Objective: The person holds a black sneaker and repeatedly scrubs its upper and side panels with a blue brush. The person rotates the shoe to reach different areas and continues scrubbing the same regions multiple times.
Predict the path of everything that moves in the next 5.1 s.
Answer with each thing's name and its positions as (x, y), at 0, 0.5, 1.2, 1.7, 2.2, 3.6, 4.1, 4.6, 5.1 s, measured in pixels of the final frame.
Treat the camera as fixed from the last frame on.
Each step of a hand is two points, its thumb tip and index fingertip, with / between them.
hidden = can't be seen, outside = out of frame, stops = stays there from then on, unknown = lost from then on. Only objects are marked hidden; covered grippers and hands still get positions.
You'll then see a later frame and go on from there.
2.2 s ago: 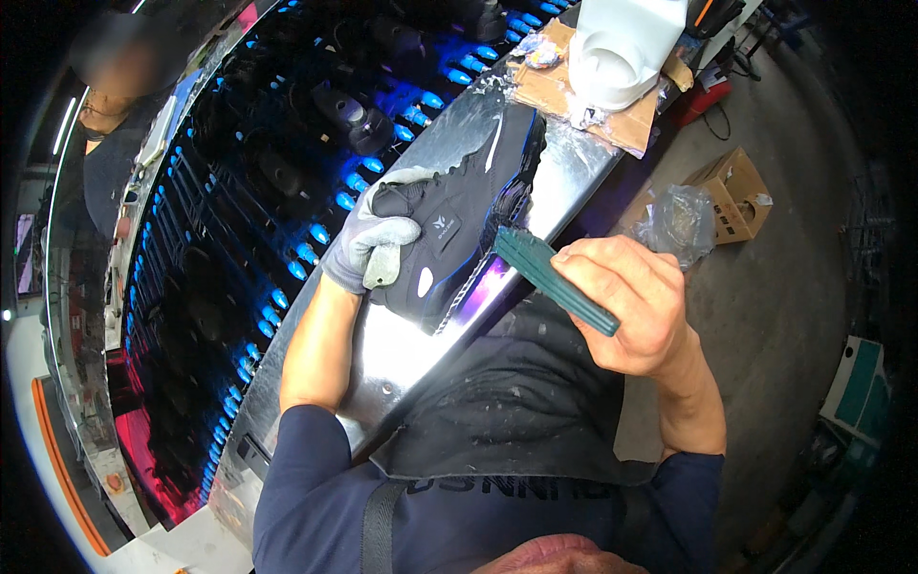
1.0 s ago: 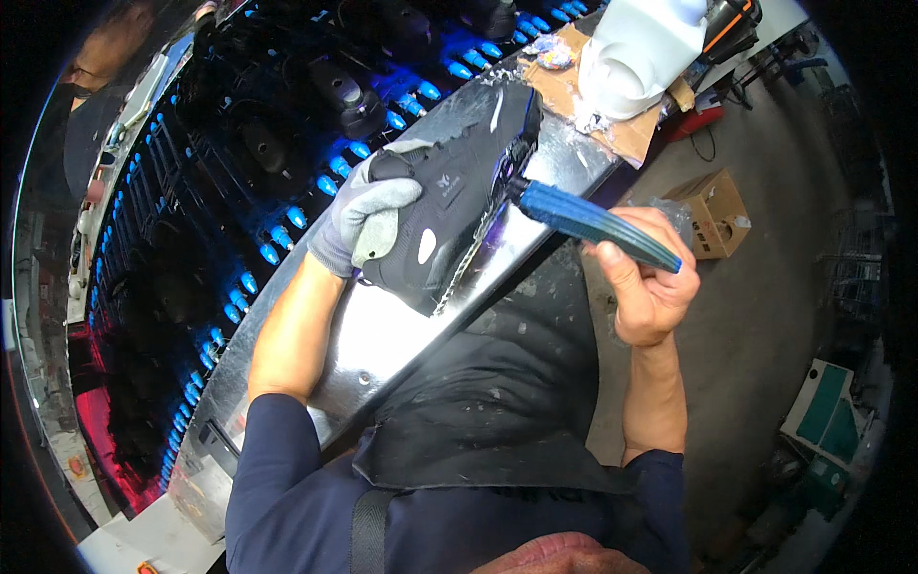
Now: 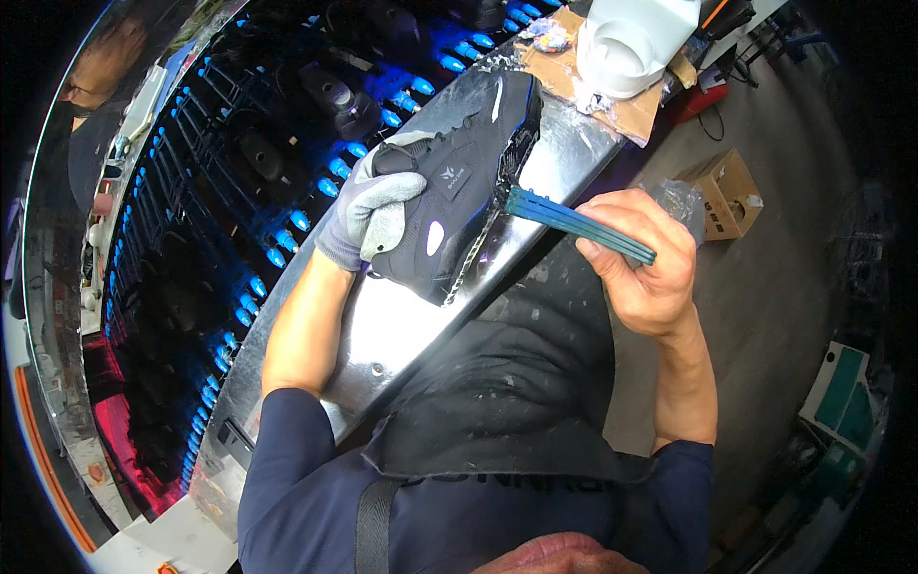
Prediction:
blue-green brush: (574, 224) (564, 236) (533, 274) (525, 306) (588, 197) (683, 204) (693, 189) (668, 170) (628, 136)
black sneaker on a last: (456, 194) (453, 184) (459, 178) (461, 176) (458, 139) (506, 93) (526, 73) (532, 60) (491, 130)
left hand: (418, 184)/(448, 139) (412, 180)/(441, 136) (422, 171)/(446, 132) (435, 166)/(461, 124) (410, 105)/(458, 99) (464, 59)/(482, 37) (460, 16)/(504, 27) (481, 40)/(505, 21) (432, 111)/(470, 99)
right hand: (579, 238)/(586, 216) (566, 251)/(575, 232) (541, 288)/(547, 262) (560, 306)/(543, 275) (599, 217)/(594, 188) (689, 217)/(702, 182) (713, 207)/(715, 159) (694, 188)/(694, 161) (663, 153)/(638, 130)

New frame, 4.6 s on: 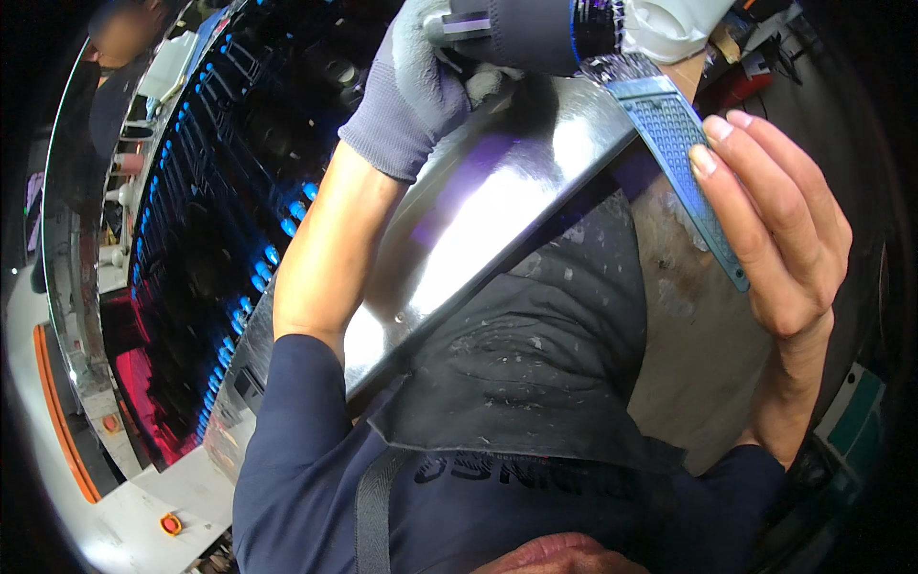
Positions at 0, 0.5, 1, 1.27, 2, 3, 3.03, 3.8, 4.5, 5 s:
blue-green brush: (674, 155) (635, 115) (576, 205) (612, 77) (614, 79) (576, 98) (577, 99) (589, 79) (631, 72) (700, 20)
black sneaker on a last: (534, 32) (499, 102) (447, 141) (284, 184) hidden hidden hidden hidden hidden hidden
black sneaker on a last: hidden hidden hidden hidden hidden (303, 69) (303, 71) (345, 120) (421, 136) outside
left hand: (475, 12)/outside (438, 83)/(478, 70) (378, 137)/(418, 112) (229, 225)/(247, 184) (211, 168)/(203, 161) (314, 75)/(310, 81) (314, 76)/(310, 82) (316, 110)/(314, 95) (469, 194)/(454, 83) (499, 85)/outside
right hand: (706, 178)/(701, 147) (673, 136)/(648, 110) (602, 220)/(595, 183) (645, 85)/(619, 80) (636, 85)/(620, 85) (589, 106)/(582, 109) (588, 106)/(582, 109) (596, 79)/(585, 94) (645, 76)/(631, 82) (699, 24)/(710, 27)

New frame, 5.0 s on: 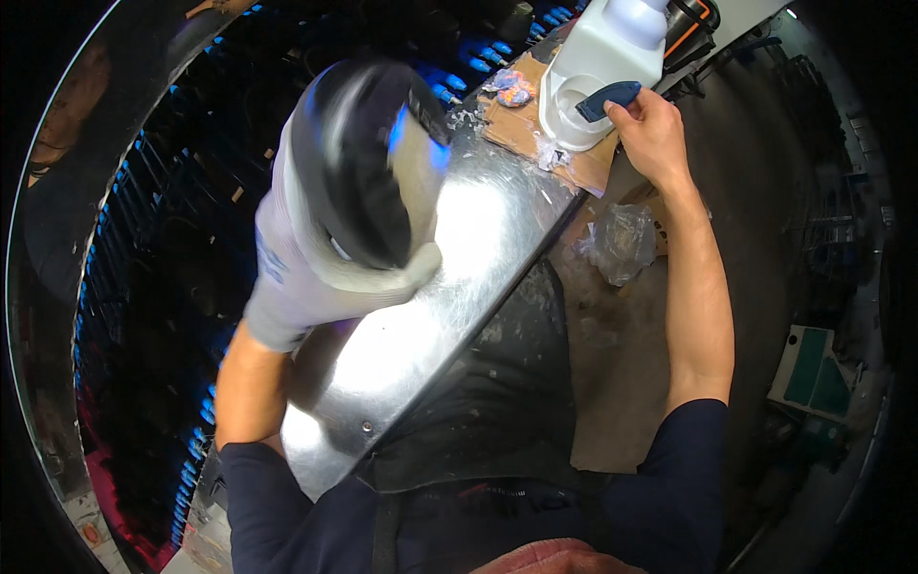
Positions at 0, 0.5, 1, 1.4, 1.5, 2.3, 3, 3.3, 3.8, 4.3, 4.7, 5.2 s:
blue-green brush: (608, 100) (618, 103) (567, 181) (525, 221) (520, 208) (503, 256) (500, 272) (501, 293) (505, 283) (500, 301) (517, 286) (565, 279)
black sneaker on a last: (366, 169) (380, 281) (380, 283) (366, 295) (366, 295) (374, 285) (381, 274) (386, 265) (388, 266) (401, 259) (407, 261) (450, 254)
left hand: (421, 259)/(363, 109) (401, 339)/(377, 266) (343, 334)/(336, 314) (314, 356)/(299, 306) (314, 357)/(299, 304) unknown
right hand: (607, 106)/(617, 104) (620, 101)/(622, 108) (583, 184)/(572, 187) (531, 228)/(520, 226) (531, 216)/(521, 215) (502, 261)/(507, 236) (514, 284)/(493, 280) (505, 305)/(502, 289) (507, 295)/(508, 276) (505, 312)/(504, 288) (523, 297)/(522, 278) (567, 293)/(561, 276)

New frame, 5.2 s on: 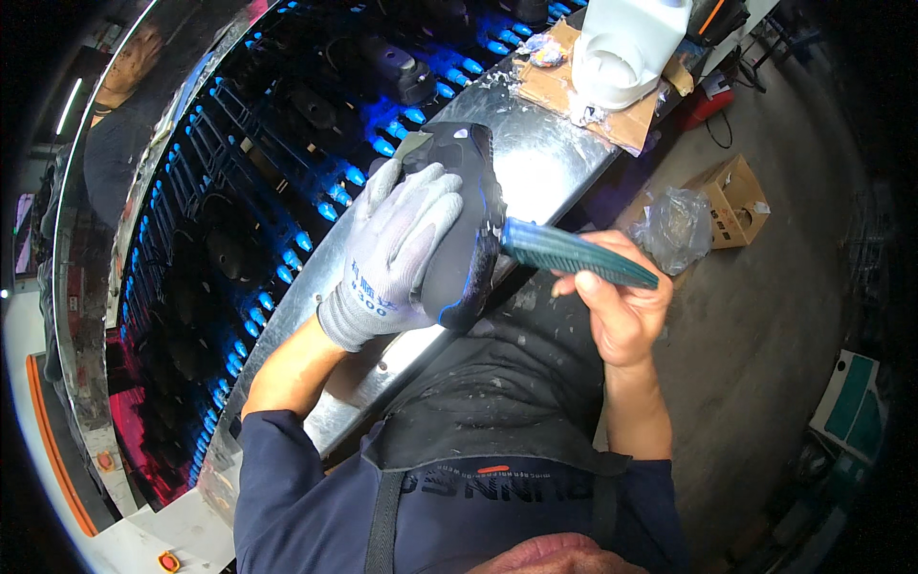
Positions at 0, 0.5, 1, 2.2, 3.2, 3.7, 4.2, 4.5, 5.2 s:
blue-green brush: (577, 253) (588, 229) (593, 304) (663, 281) (648, 61) (654, 69) (610, 147) (611, 158) (604, 178)
black sneaker on a last: (452, 218) (454, 218) (458, 212) (539, 162) (442, 122) (435, 201) (444, 217) (448, 218) (452, 220)
left hand: (464, 276)/(458, 192) (449, 273)/(468, 199) (463, 266)/(481, 171) (492, 220)/(555, 124) (386, 161)/(426, 109) (391, 201)/(424, 168) (389, 231)/(425, 185) (387, 236)/(428, 189) (398, 226)/(436, 183)
right hand: (578, 269)/(572, 249) (606, 242)/(590, 230) (593, 318)/(609, 289) (674, 290)/(685, 252) (647, 65)/(656, 70) (659, 72)/(654, 77) (634, 151)/(616, 139) (627, 166)/(609, 159) (607, 196)/(610, 172)

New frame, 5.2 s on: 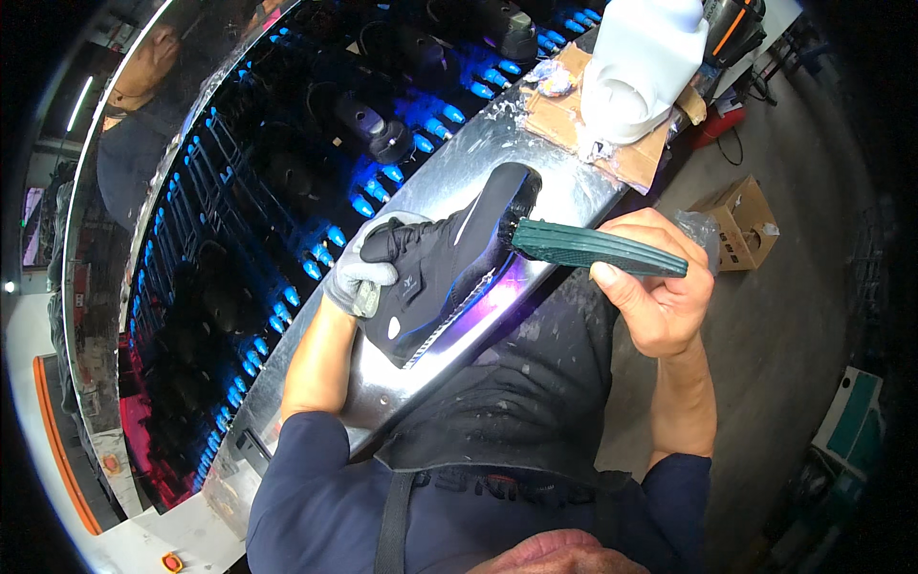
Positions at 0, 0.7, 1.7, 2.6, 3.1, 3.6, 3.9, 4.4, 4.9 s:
blue-green brush: (595, 248) (572, 269) (550, 299) (567, 289) (599, 260) (599, 276) (587, 296) (580, 319) (581, 350)
black sneaker on a last: (445, 270) (453, 255) (455, 253) (456, 236) (462, 225) (467, 226) (472, 221) (473, 210) (468, 200)
left hand: (389, 280)/(431, 228) (410, 250)/(440, 213) (423, 241)/(450, 203) (423, 215)/(455, 185) (419, 200)/(456, 164) (430, 200)/(457, 167) (429, 193)/(450, 159) (429, 178)/(453, 143) (427, 157)/(450, 129)
right hand: (598, 267)/(602, 242) (574, 285)/(581, 263) (564, 308)/(561, 287) (567, 303)/(570, 279) (599, 285)/(604, 263) (602, 291)/(609, 270) (587, 310)/(597, 287) (584, 324)/(588, 299) (601, 343)/(595, 320)

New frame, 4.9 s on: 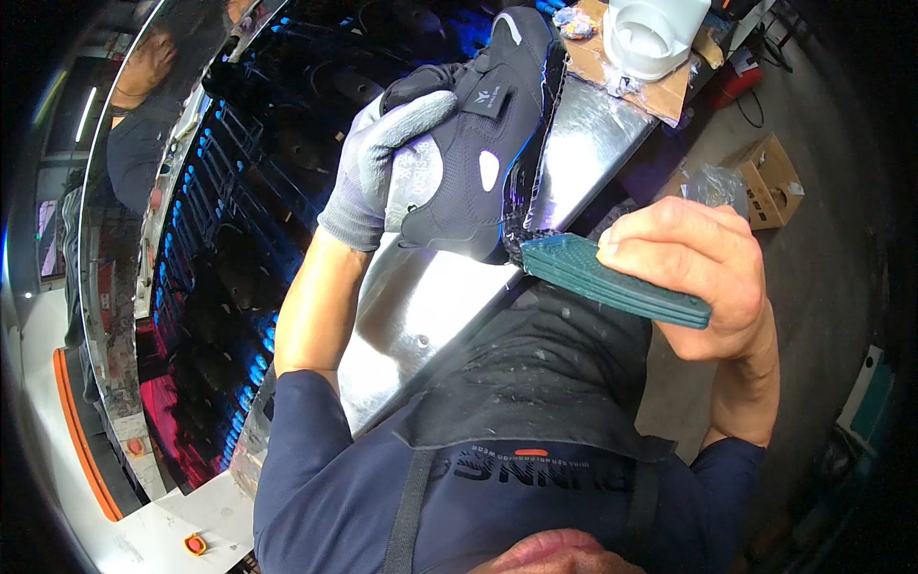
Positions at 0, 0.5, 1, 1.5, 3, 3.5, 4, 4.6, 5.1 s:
blue-green brush: (605, 281) (632, 231) (674, 207) (661, 190) (548, 255) (601, 109) (616, 117) (672, 132) (679, 119)
black sneaker on a last: (476, 143) (474, 123) (493, 99) (511, 81) (453, 189) (290, 242) hidden hidden hidden
left hand: (430, 103)/(452, 77) (417, 78)/(449, 60) (455, 41)/(492, 33) (452, 34)/(506, 31) (383, 177)/(437, 155) (231, 234)/(244, 217) (238, 198)/(237, 198) (352, 110)/(350, 112) (360, 227)/(355, 160)
right hand: (626, 276)/(617, 244) (640, 242)/(639, 204) (688, 213)/(684, 166) (695, 200)/(689, 167) (566, 253)/(556, 226) (633, 115)/(608, 109) (644, 125)/(623, 120) (691, 142)/(671, 134) (698, 128)/(681, 122)

